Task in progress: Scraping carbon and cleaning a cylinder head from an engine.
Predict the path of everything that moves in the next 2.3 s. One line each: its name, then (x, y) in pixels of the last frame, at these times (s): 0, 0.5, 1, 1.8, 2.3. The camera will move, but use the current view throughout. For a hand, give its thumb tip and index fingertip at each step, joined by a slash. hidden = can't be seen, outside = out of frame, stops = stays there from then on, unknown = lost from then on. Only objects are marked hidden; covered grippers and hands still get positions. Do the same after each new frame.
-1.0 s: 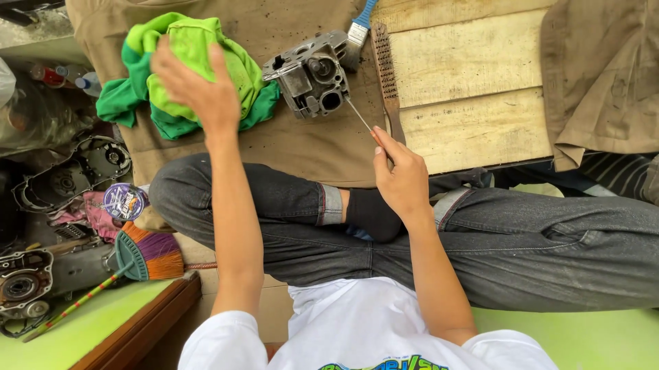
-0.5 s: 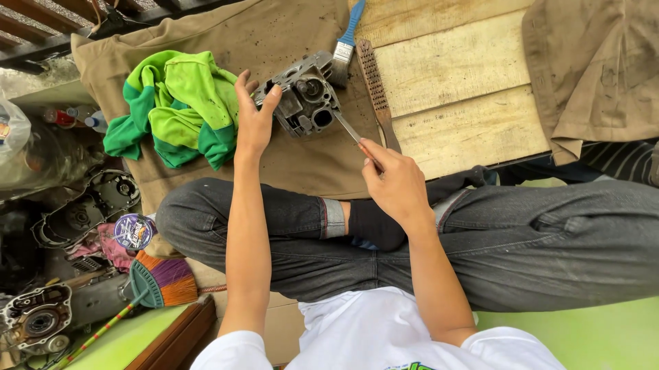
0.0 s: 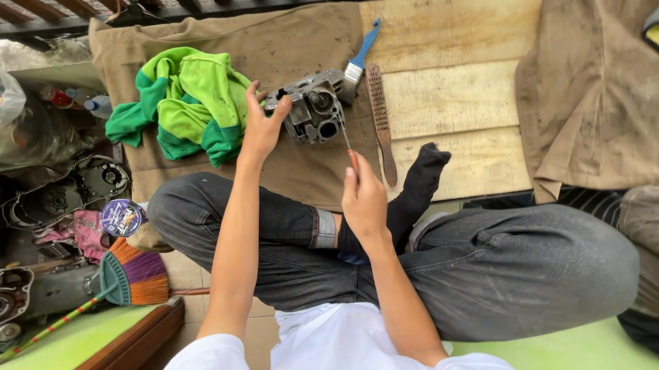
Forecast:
knife with reddish-brown handle: (350, 151) (332, 138) (371, 129) (332, 139) (326, 151)
left hand: (287, 99)/(256, 80) (291, 103)/(258, 82) (328, 172)/(303, 150) (298, 147)/(295, 140) (297, 151)/(285, 126)
right hand: (350, 169)/(355, 152) (335, 175)/(335, 155) (351, 165)/(354, 146) (330, 175)/(323, 169) (337, 176)/(334, 160)

